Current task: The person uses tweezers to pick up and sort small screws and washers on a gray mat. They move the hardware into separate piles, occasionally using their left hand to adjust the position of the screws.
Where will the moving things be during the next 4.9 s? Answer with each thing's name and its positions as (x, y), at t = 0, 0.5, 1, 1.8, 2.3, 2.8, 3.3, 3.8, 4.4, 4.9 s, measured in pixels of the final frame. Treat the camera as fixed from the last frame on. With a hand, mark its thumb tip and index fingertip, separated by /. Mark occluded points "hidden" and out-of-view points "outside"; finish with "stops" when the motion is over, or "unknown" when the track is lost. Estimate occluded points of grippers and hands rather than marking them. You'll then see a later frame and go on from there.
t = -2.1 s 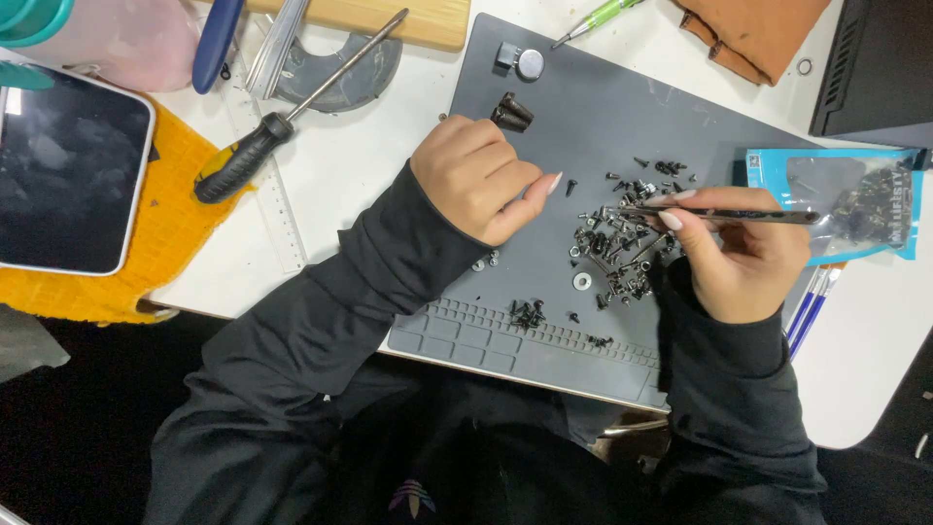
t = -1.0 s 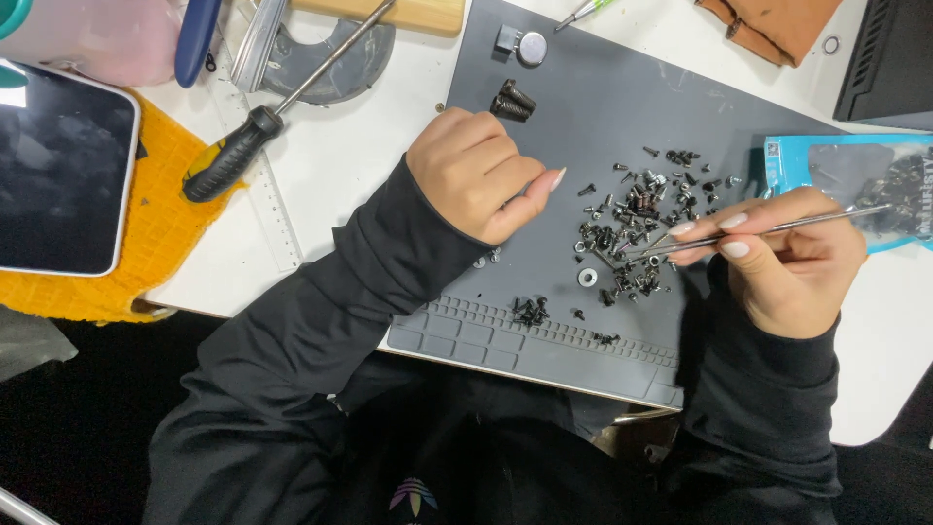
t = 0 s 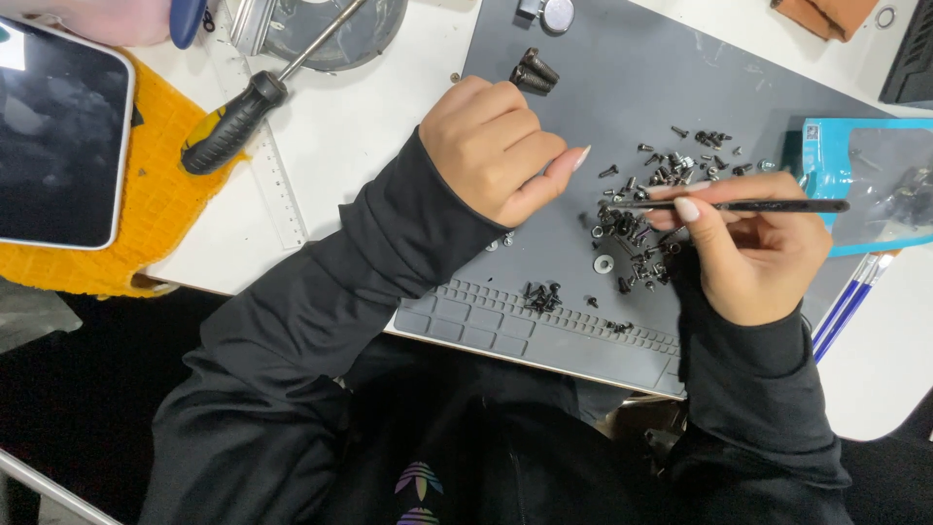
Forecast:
black metal tweezers: (726, 206) (631, 258) (798, 199) (865, 178) (798, 212) (792, 198) (782, 186) (775, 182) (808, 124) outside
small copper-colored part: (669, 178) (669, 178) (669, 178) (669, 178) (669, 178) (669, 178) (669, 178) (660, 183) (652, 142) (554, 12)
left hand: (578, 139)/(533, 163) (577, 141)/(529, 166) (576, 141)/(534, 163) (574, 140)/(544, 162) (576, 144)/(550, 163) (572, 136)/(551, 166) (573, 138)/(553, 166) (570, 140)/(548, 161) (578, 155)/(555, 162) (571, 167)/(550, 171)
right hand: (685, 193)/(696, 202) (595, 265)/(595, 259) (736, 187)/(749, 196) (814, 155)/(822, 169) (752, 215)/(748, 216) (753, 194)/(744, 191) (750, 184)/(734, 185) (738, 180)/(731, 178) (765, 117)/(770, 108) outside

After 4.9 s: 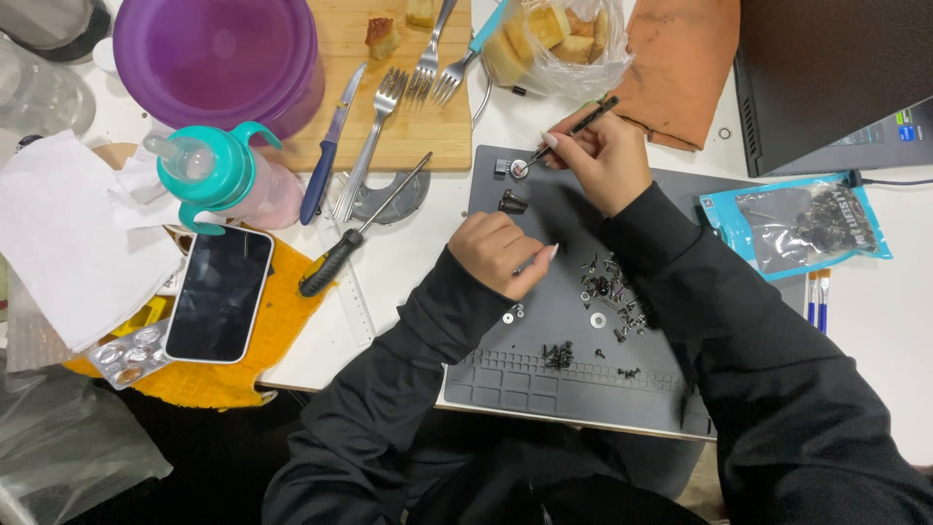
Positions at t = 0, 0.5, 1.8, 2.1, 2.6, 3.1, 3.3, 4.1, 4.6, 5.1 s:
black metal tweezers: (571, 131) (731, 198) (617, 256) (522, 250) (632, 260) (664, 307) (662, 305) (528, 237) (586, 270) (628, 278)
long dark screw: (648, 283) (648, 283) (558, 276) hidden hidden hidden hidden hidden hidden (498, 266)
long threaded metal screw: (609, 305) (609, 305) (609, 305) (609, 305) (609, 305) (609, 305) (608, 307) hidden hidden (498, 272)
left hand: (548, 247)/(536, 252) (544, 231)/(530, 249) (486, 196)/(478, 218) (486, 198)/(476, 221) (497, 203)/(486, 224) (494, 194)/(485, 224) (495, 195)/(484, 223) (479, 189)/(469, 213) (481, 189)/(471, 215) (488, 192)/(478, 219)
right hand: (545, 138)/(548, 135) (696, 204)/(705, 202) (587, 256)/(592, 255) (510, 256)/(501, 255) (601, 263)/(607, 256) (640, 306)/(645, 301) (642, 303)/(645, 300) (505, 245)/(509, 246) (567, 277)/(569, 269) (604, 282)/(607, 281)

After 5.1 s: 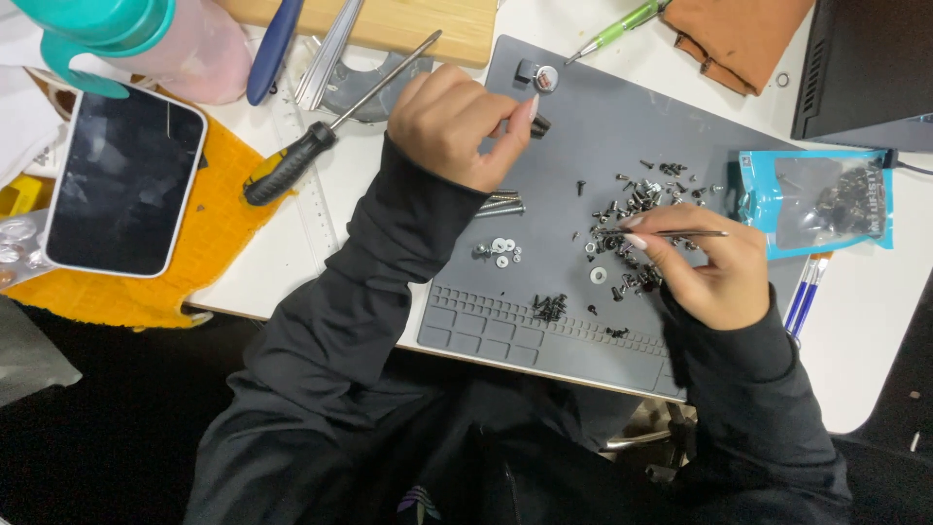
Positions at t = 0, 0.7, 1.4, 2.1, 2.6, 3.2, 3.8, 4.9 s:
black metal tweezers: (663, 233) (765, 259) (786, 281) (759, 301) (742, 331) (726, 332) (735, 325) (725, 280)
left hand: (524, 96)/(502, 131) (531, 115)/(517, 146) (529, 119)/(517, 146) (535, 126)/(520, 156) (567, 156)/(546, 173) (597, 205)/(568, 211) (591, 198)/(556, 211) (589, 197)/(550, 212)
right hand: (634, 233)/(637, 232) (742, 267)/(745, 262) (761, 273)/(765, 273) (733, 288)/(742, 288) (707, 313)/(712, 315) (696, 309)/(701, 309) (703, 304)/(712, 304) (691, 257)/(701, 260)

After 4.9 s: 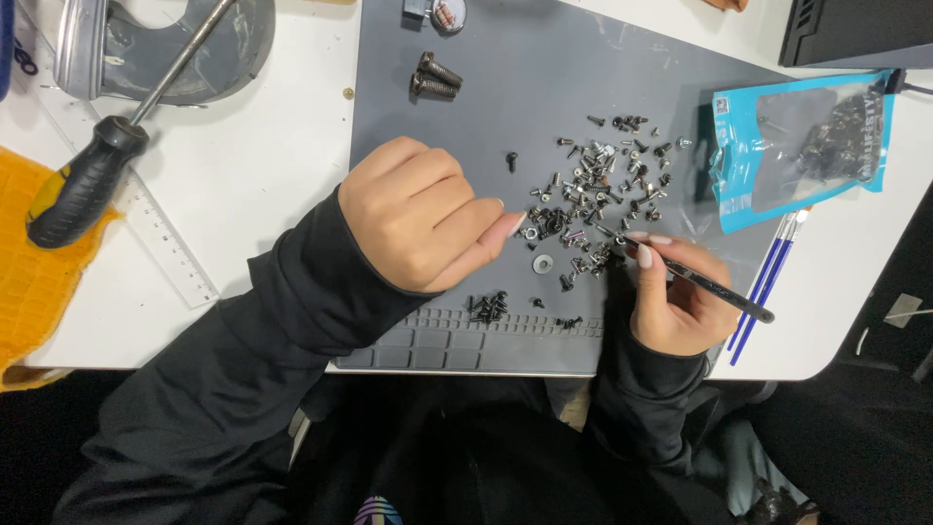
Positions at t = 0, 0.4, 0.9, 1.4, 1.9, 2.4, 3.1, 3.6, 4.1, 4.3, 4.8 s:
black metal tweezers: (685, 273) (691, 276) (592, 326) (661, 313) (630, 340) (634, 335) (637, 336) (661, 316) (663, 278) (666, 279) (652, 272)
right hand: (647, 244)/(659, 248) (656, 247)/(667, 253) (546, 325)/(553, 318) (617, 302)/(628, 303) (588, 324)/(599, 327) (592, 319)/(604, 322) (596, 322)/(609, 324) (624, 297)/(637, 297) (624, 257)/(635, 251) (629, 259)/(640, 253) (619, 254)/(624, 248)

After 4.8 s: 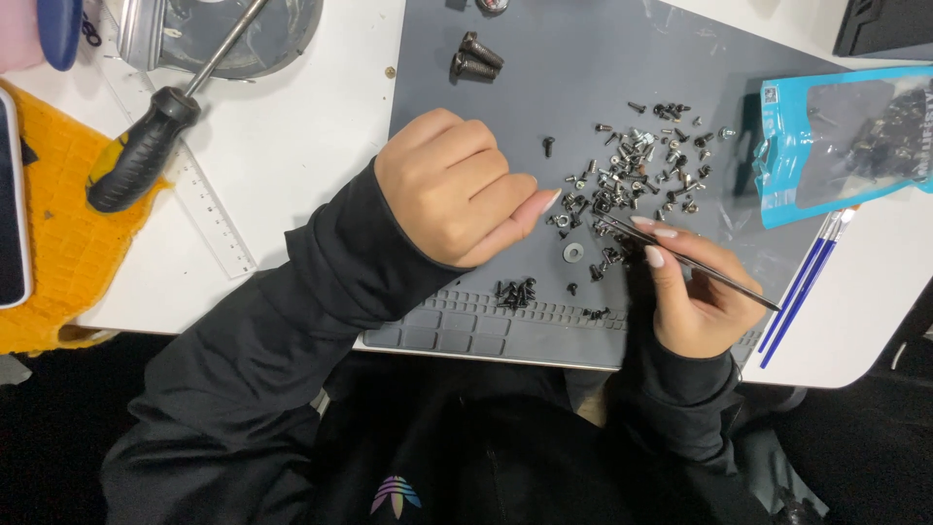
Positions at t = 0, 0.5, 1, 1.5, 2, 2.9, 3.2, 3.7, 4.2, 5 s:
black metal tweezers: (688, 262) (688, 247) (697, 248) (732, 244) (745, 234) (804, 241) (787, 245) (786, 245) (779, 237) (807, 231)
left hand: (549, 178)/(494, 200) (554, 178)/(485, 206) (555, 177)/(484, 207) (554, 178)/(484, 205) (547, 179)/(502, 196) (543, 174)/(511, 183) (544, 173)/(512, 182) (541, 168)/(507, 180) (488, 96)/(468, 129) (441, 40)/(417, 97)
right hand: (654, 243)/(659, 237) (652, 222)/(658, 224) (658, 228)/(670, 226) (694, 224)/(697, 222) (712, 211)/(714, 212) (771, 216)/(771, 217) (747, 217)/(749, 218) (746, 218)/(753, 205) (742, 212)/(747, 219) (774, 209)/(770, 209)

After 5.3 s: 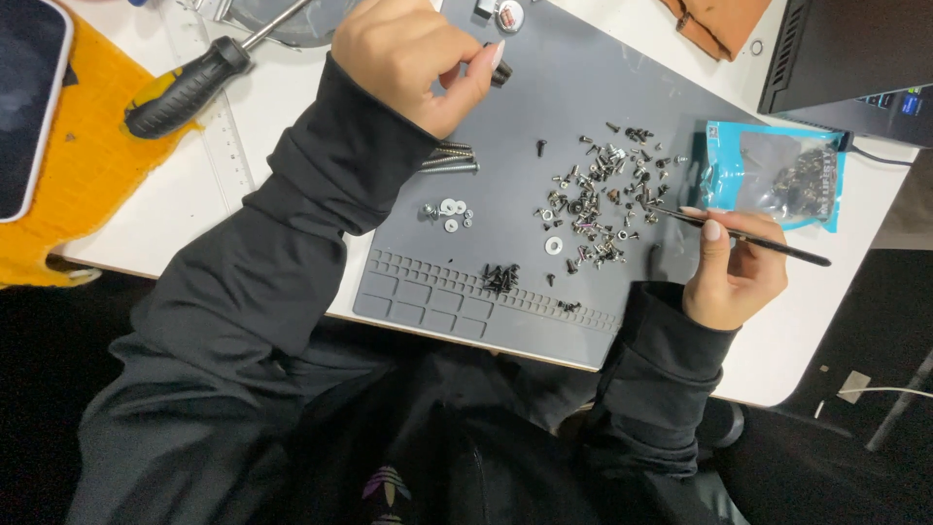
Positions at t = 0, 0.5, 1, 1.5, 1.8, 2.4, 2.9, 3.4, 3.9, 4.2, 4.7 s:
black metal tweezers: (741, 236) (752, 241) (774, 276) (707, 361) (709, 363) (674, 329) (660, 327) (663, 305) (666, 290) stops
left hand: (486, 39)/(444, 85) (494, 48)/(466, 87) (490, 39)/(457, 90) (473, 56)/(447, 97) (467, 61)/(452, 88) (493, 55)/(459, 98) (489, 59)/(460, 101) (489, 63)/(467, 98) stops
right hand: (715, 219)/(716, 220) (730, 223)/(730, 225) (752, 258)/(750, 255) (694, 343)/(694, 345) (698, 343)/(696, 344) (656, 306)/(663, 310) (647, 308)/(648, 310) (645, 282)/(644, 281) (655, 270)/(654, 268) stops

